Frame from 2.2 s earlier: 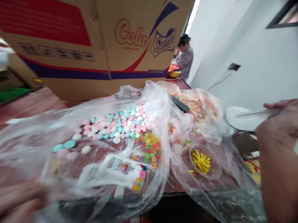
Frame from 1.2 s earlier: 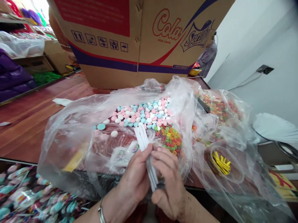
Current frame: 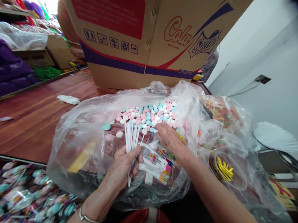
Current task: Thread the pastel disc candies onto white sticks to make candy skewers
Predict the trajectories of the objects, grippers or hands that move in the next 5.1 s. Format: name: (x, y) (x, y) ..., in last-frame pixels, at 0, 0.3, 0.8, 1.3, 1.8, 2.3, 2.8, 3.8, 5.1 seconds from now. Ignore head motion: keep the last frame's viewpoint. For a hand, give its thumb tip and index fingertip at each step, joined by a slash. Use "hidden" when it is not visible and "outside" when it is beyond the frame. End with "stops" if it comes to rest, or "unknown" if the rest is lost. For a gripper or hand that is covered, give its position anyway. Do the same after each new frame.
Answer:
bundle of white sticks: (131, 149) (131, 149) (131, 148) (133, 150) (137, 151) (136, 150) (136, 150) (135, 150) (137, 151)
single white skewer stick: (142, 142) (142, 141) (143, 139) (145, 141) (150, 141) (148, 142) (147, 143) (142, 148) (146, 149)
blue and white disc candy: hidden hidden hidden (158, 129) (159, 130) (155, 131) (152, 131) (144, 143) (148, 145)
left hand: (143, 146)/(140, 152) (144, 146)/(140, 152) (143, 147)/(140, 152) (146, 148)/(141, 156) (147, 150)/(144, 160) (146, 149)/(143, 159) (145, 150)/(143, 158) (146, 150)/(141, 156) (145, 151)/(142, 162)
right hand: (160, 132)/(155, 131) (165, 128)/(162, 126) (159, 131)/(155, 130) (160, 130)/(158, 128) (159, 130)/(161, 127) (155, 132)/(155, 130) (154, 131)/(148, 130) (147, 147)/(139, 139) (164, 145)/(164, 146)

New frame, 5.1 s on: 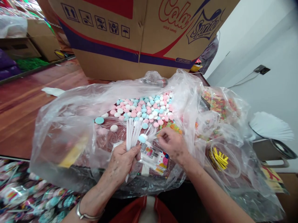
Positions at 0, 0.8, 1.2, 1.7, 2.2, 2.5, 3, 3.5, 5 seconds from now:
bundle of white sticks: (131, 145) (135, 144) (134, 146) (134, 146) (128, 144) (124, 144) (124, 145) (128, 144) (129, 143)
single white skewer stick: (141, 142) (143, 145) (143, 145) (142, 145) (137, 143) (134, 142) (134, 142) (137, 142) (137, 145)
blue and white disc candy: (143, 138) (146, 142) (146, 141) (145, 141) (139, 139) (135, 137) (135, 137) (139, 138) (138, 141)
orange ring candy: (157, 135) (157, 128) (154, 129) (152, 132) (142, 133) (137, 130) (137, 131) (141, 132) (140, 138)
pink and blue disc candy: hidden hidden hidden hidden hidden hidden hidden (151, 120) (141, 134)
left hand: (140, 145)/(137, 156) (143, 147)/(139, 156) (143, 147)/(139, 156) (143, 147)/(139, 155) (139, 144)/(136, 153) (135, 143)/(133, 153) (136, 143)/(133, 151) (136, 143)/(135, 154) (140, 144)/(135, 153)
right hand: (159, 137)/(159, 139) (157, 130)/(158, 127) (156, 131)/(154, 129) (155, 133)/(149, 130) (157, 125)/(151, 122) (156, 125)/(154, 125) (144, 126)/(142, 126) (149, 120)/(151, 118) (144, 137)/(135, 131)

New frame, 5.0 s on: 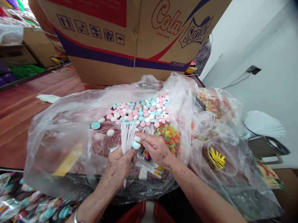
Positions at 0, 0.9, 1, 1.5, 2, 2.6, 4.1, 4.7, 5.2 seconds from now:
bundle of white sticks: (126, 147) (129, 148) (130, 148) (130, 149) (130, 150) (130, 149) (133, 150) stops
single white skewer stick: (134, 149) (138, 149) (138, 150) (139, 150) (139, 150) (139, 151) stops
blue and white disc candy: (136, 145) (140, 145) (140, 145) (141, 146) (141, 146) (141, 146) (143, 149) stops
orange ring candy: (137, 141) (143, 140) (143, 140) (144, 141) (144, 141) (144, 141) (147, 144) stops
pink and blue disc candy: (138, 138) (145, 135) (146, 136) (148, 137) (147, 136) (147, 137) (150, 140) stops
left hand: (137, 148)/(133, 157) (138, 149)/(135, 163) (138, 150)/(136, 163) (139, 150)/(136, 163) (139, 151)/(136, 163) (139, 151)/(136, 163) (141, 153)/(137, 163) stops
right hand: (141, 141)/(133, 135) (169, 137)/(164, 136) (170, 136)/(165, 135) (168, 136)/(165, 136) (156, 138)/(154, 140) (160, 140)/(156, 141) (155, 132)/(159, 129) (156, 134)/(156, 134) (156, 133)/(157, 132)

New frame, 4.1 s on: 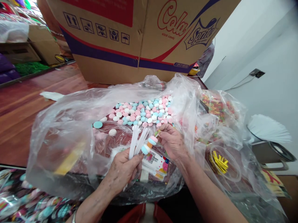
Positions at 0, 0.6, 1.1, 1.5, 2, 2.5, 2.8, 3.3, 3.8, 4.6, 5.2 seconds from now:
bundle of white sticks: (135, 151) (135, 150) (135, 149) (135, 149) (135, 149) (131, 148) (135, 149) (119, 149) (117, 149) (114, 150) (114, 150)
single white skewer stick: (143, 154) (143, 152) (143, 153) (143, 153) (143, 152) (139, 151) (144, 149) (131, 146) (129, 146) (126, 145) (125, 145)
blue and white disc candy: (145, 150) (145, 148) (145, 149) (145, 149) (145, 148) (141, 147) (147, 145) (132, 141) (130, 141) (127, 140) (126, 140)
orange ring candy: (149, 145) (149, 144) (149, 144) (149, 145) (148, 144) (143, 144) (149, 140) (134, 135) (132, 135) (128, 133) (128, 134)
pink and blue disc candy: (153, 141) (152, 140) (152, 140) (152, 140) (151, 141) (145, 141) (152, 136) (136, 130) (134, 129) (128, 128) (128, 128)
green ring candy: (157, 132) (157, 133) (157, 134) (157, 134) (155, 135) (147, 137) (154, 132) (137, 125) (135, 124) (129, 122) (129, 122)
white disc candy: hidden hidden hidden hidden hidden hidden hidden hidden (160, 124) (150, 125) (138, 125)
left hand: (143, 154)/(139, 164) (145, 152)/(139, 161) (144, 152)/(139, 163) (143, 153)/(139, 164) (144, 152)/(139, 163) (143, 150)/(138, 163) (145, 151)/(140, 167) (133, 147)/(130, 158) (131, 147)/(128, 158) (129, 147)/(126, 155) (130, 147)/(126, 153)
right hand: (158, 133)/(162, 130) (159, 136)/(159, 135) (159, 134)/(160, 133) (160, 135)/(159, 132) (158, 137)/(154, 134) (151, 142)/(144, 136) (157, 137)/(151, 132) (156, 120)/(150, 119) (162, 125)/(159, 124) (150, 130)/(150, 129) (138, 127)/(139, 127)

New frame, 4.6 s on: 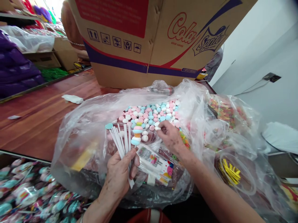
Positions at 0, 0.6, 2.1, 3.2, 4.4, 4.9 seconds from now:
bundle of white sticks: (124, 150) (124, 150) (135, 151) (135, 150) (134, 150) hidden
single white skewer stick: (135, 146) (134, 146) (145, 150) (144, 150) (144, 151) (168, 146)
blue and white disc candy: (136, 141) (135, 141) (147, 145) (145, 146) (145, 146) (174, 140)
orange ring candy: (137, 135) (137, 135) (150, 140) (148, 142) (148, 142) (176, 135)
pink and blue disc candy: (138, 130) (138, 130) (153, 136) (152, 138) (151, 138) (177, 130)
green ring candy: (139, 125) (139, 125) (156, 131) (155, 134) (157, 135) hidden
white disc candy: (158, 128) (145, 128) (160, 126) (157, 130) (156, 130) (185, 121)
left hand: (139, 148)/(135, 156) (139, 148)/(135, 154) (145, 152)/(141, 164) stops
right hand: (157, 132)/(157, 132) (145, 129)/(146, 130) (160, 127)/(161, 124) (159, 132)/(154, 132) (153, 135)/(156, 121) (169, 128)/(170, 117)

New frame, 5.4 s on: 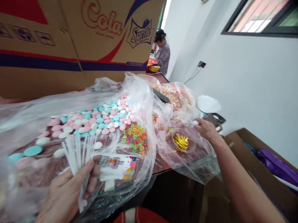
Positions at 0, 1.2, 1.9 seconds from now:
white disc candy: (196, 123) (178, 137) (178, 137)
right hand: (198, 125)/(195, 122) (120, 128)/(116, 127) (117, 128)/(113, 128)

